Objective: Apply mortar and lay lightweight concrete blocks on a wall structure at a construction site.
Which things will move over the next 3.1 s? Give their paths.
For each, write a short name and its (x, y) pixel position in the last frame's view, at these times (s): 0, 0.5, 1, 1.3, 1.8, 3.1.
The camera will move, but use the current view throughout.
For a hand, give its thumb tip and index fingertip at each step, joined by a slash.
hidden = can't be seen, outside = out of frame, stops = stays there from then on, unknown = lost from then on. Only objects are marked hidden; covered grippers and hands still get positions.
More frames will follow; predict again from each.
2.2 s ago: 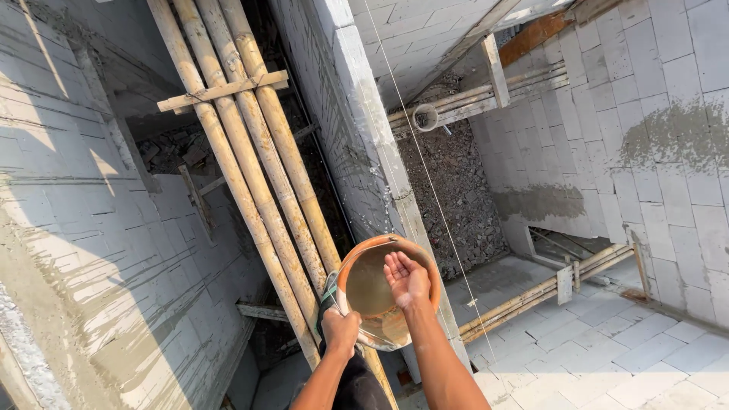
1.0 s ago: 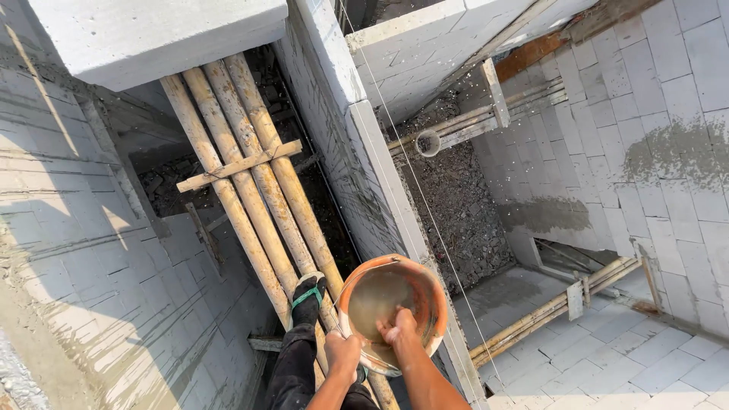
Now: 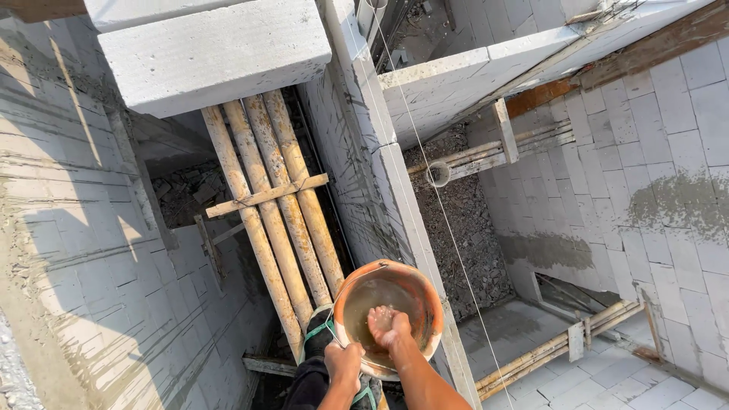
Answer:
orange plastic bucket: (387, 318) (364, 292) (368, 259) (361, 233) (324, 171) (328, 139)
left hand: (358, 347)/(358, 339) (337, 323)/(337, 318) (334, 288)/(334, 285) (324, 253)/(322, 251) (298, 197)/(296, 201) (293, 156)/(293, 157)
right hand: (390, 306)/(383, 304) (416, 200)/(405, 189) (388, 253)/(378, 249) (373, 235)/(363, 233) (370, 46)/(361, 36) (342, 152)/(337, 148)

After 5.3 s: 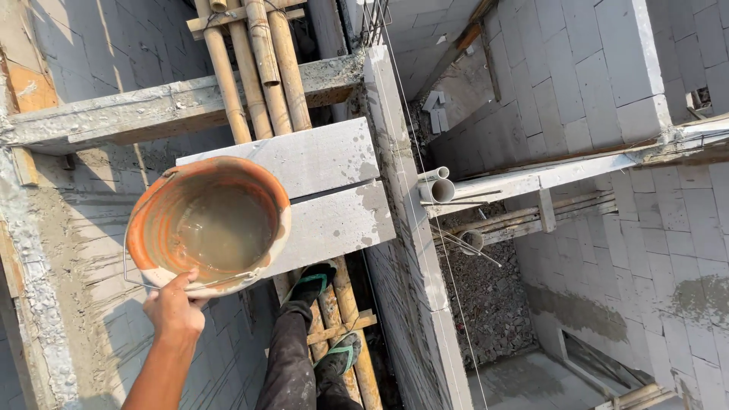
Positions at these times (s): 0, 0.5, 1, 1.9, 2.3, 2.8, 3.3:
orange plastic bucket: (210, 227) (198, 91) (227, 108) (225, 117) stops
pair of white lightweight concrete blocks: (319, 228) (319, 228) (319, 228) (294, 227) (291, 239) (290, 246) (291, 253)
left hand: (195, 272)/(180, 267) (206, 118)/(201, 122) (243, 120)/(240, 123) (176, 165)/(152, 170) (189, 229)/(197, 241) (196, 233)/(211, 241) (194, 227)/(205, 238)

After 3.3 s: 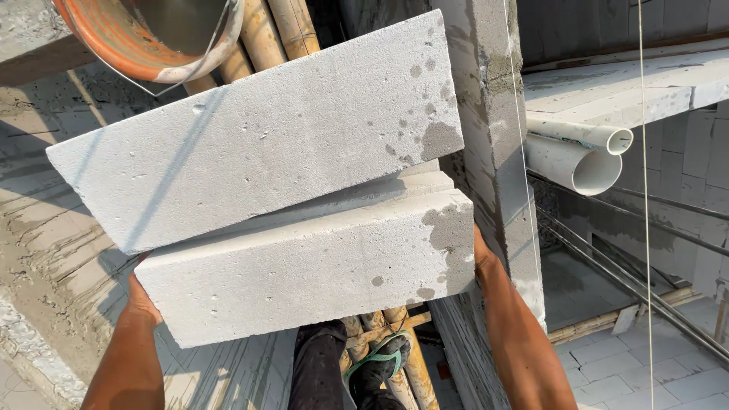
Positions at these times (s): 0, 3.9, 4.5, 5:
pair of white lightweight concrete blocks: (308, 265) outside outside outside
left hand: (144, 254)/(171, 256) outside outside outside
right hand: (477, 214)/(442, 215) outside outside outside

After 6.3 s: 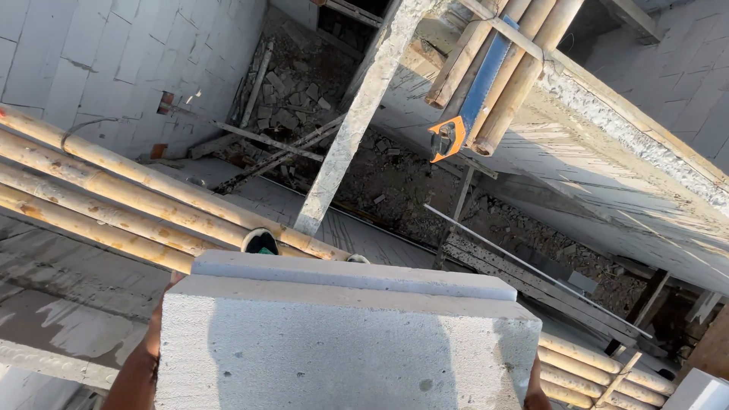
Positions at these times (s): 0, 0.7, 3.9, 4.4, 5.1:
pair of white lightweight concrete blocks: (347, 342) (322, 214) (308, 176) stops
left hand: (175, 280)/(213, 283) (222, 153)/(240, 161) outside outside outside
right hand: (518, 373)/(487, 366) (441, 234)/(428, 228) (210, 373)/(257, 324) outside outside

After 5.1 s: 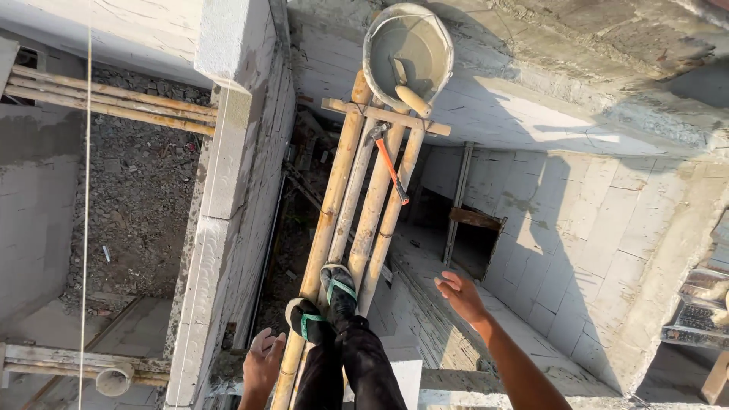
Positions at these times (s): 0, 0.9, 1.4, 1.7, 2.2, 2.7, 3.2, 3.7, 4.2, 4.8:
wooden-handled trowel: (407, 90) (407, 90) (415, 76) (416, 81) (421, 71) (415, 91) (440, 87) (227, 222) (215, 249) (226, 178)
left hand: (281, 334)/(265, 330) (282, 214)/(271, 213) (294, 193)/(281, 185) (279, 215)/(264, 207) (271, 231)/(255, 224) (274, 267)/(256, 261) (253, 307)/(252, 321) (297, 321)/(290, 332) (293, 325)/(285, 333) (286, 314)/(277, 324)
right hand: (439, 280)/(444, 270) (412, 122)/(431, 98) (421, 105)/(426, 92) (410, 99)/(417, 87) (422, 102)/(428, 88) (410, 107)/(415, 102) (440, 122)/(439, 119) (255, 234)/(244, 230) (237, 257)/(219, 260) (253, 192)/(232, 198)

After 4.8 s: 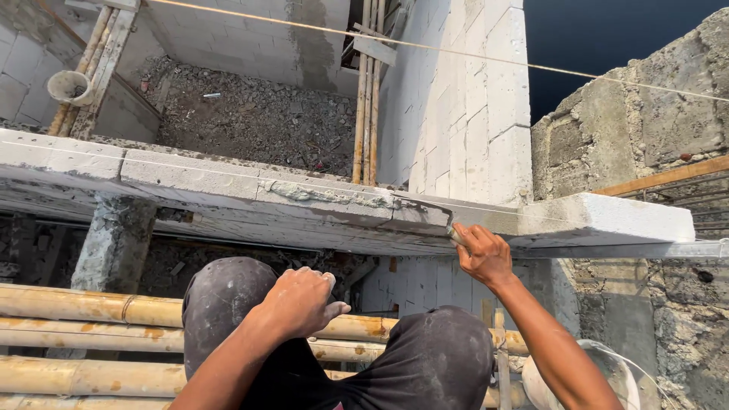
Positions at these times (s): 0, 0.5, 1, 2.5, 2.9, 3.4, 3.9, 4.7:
wooden-handled trowel: (439, 219) (429, 222) (362, 210) outside (490, 257) (508, 257) (483, 285) (503, 269)
left hand: (344, 313)/(318, 300) (339, 320)/(313, 304) (342, 313)/(317, 296) (298, 256)/(277, 249) (301, 269)/(270, 268) (282, 269)/(253, 267) (278, 266)/(252, 265) (286, 266)/(262, 260)
right hand: (458, 250)/(452, 229) (442, 249)/(438, 227) (373, 217)/(382, 210) outside (511, 296)/(516, 281) (511, 289)/(519, 278) (470, 306)/(483, 294) (502, 284)/(504, 296)

